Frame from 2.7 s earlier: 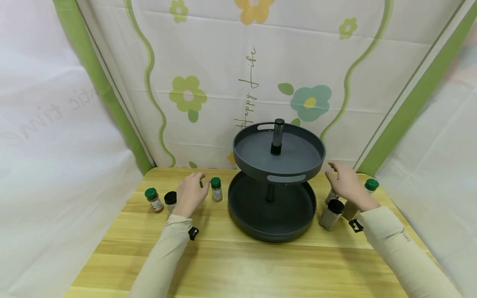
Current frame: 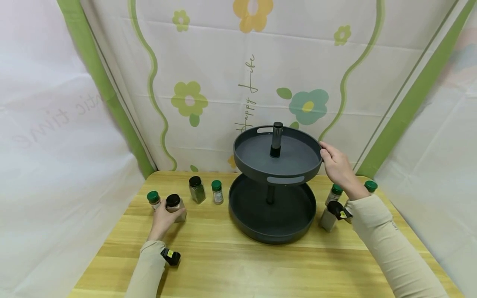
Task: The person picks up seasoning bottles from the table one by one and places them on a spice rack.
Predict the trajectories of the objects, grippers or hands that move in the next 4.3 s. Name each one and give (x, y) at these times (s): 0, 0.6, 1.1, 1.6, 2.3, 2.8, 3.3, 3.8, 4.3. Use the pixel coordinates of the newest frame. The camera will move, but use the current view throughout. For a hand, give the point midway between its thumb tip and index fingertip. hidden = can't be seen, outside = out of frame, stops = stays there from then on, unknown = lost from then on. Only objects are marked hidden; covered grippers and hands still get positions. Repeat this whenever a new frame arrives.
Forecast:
black-capped jar of beige seasoning: (176, 208) (179, 208) (182, 206) (184, 199) (195, 175) (201, 164) (207, 154) (213, 143) (218, 135)
left hand: (176, 206) (180, 207) (184, 204) (187, 195) (199, 171) (205, 161) (211, 150) (217, 137) (223, 127)

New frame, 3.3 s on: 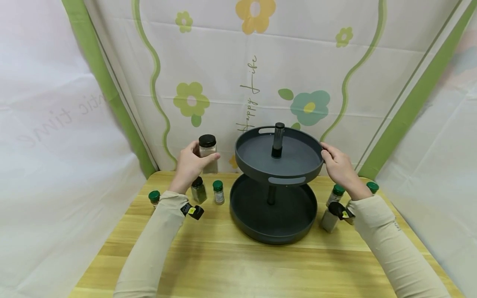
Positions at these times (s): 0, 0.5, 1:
black-capped jar of beige seasoning: (209, 154) (215, 143) (220, 135)
left hand: (213, 150) (219, 138) (225, 127)

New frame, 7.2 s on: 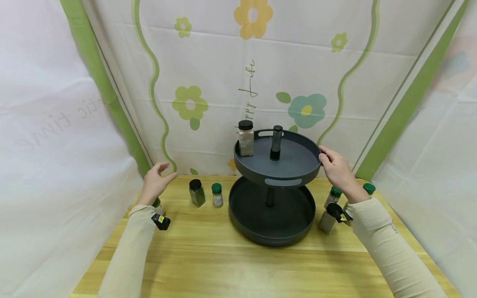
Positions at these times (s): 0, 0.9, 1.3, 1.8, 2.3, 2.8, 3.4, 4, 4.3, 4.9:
green-capped bottle of red seasoning: (158, 208) (158, 208) (157, 205) (157, 205) (157, 205) (160, 199) (164, 193) (169, 187) (174, 183) (184, 171)
left hand: (171, 168) (155, 192) (155, 199) (156, 205) (157, 204) (161, 196) (164, 190) (170, 184) (175, 179) (187, 169)

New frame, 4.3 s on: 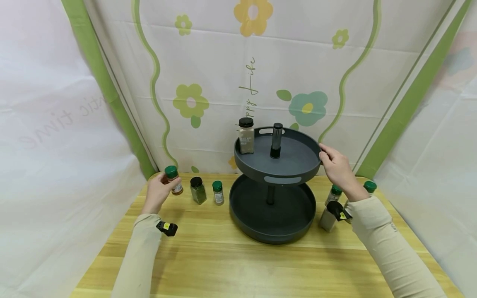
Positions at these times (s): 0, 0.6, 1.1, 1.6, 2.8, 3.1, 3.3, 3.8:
green-capped bottle of red seasoning: (174, 180) (184, 168) (192, 159) (202, 154) (217, 139) (222, 137) (225, 136) (235, 135)
left hand: (176, 177) (188, 166) (197, 157) (207, 151) (222, 136) (227, 133) (231, 132) (241, 130)

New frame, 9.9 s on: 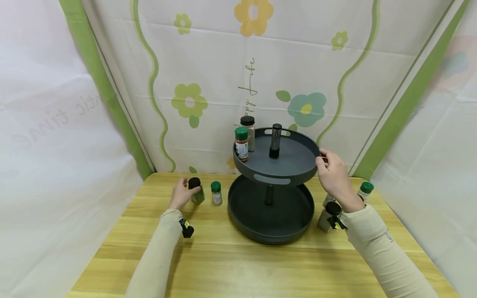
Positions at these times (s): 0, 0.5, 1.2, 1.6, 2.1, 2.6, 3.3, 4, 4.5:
black-capped jar of green herbs: (196, 191) (196, 191) (196, 191) (196, 190) (196, 190) (196, 189) (194, 183) (195, 178) (197, 174)
left hand: (191, 183) (196, 187) (196, 189) (196, 189) (196, 188) (197, 186) (196, 182) (196, 175) (199, 170)

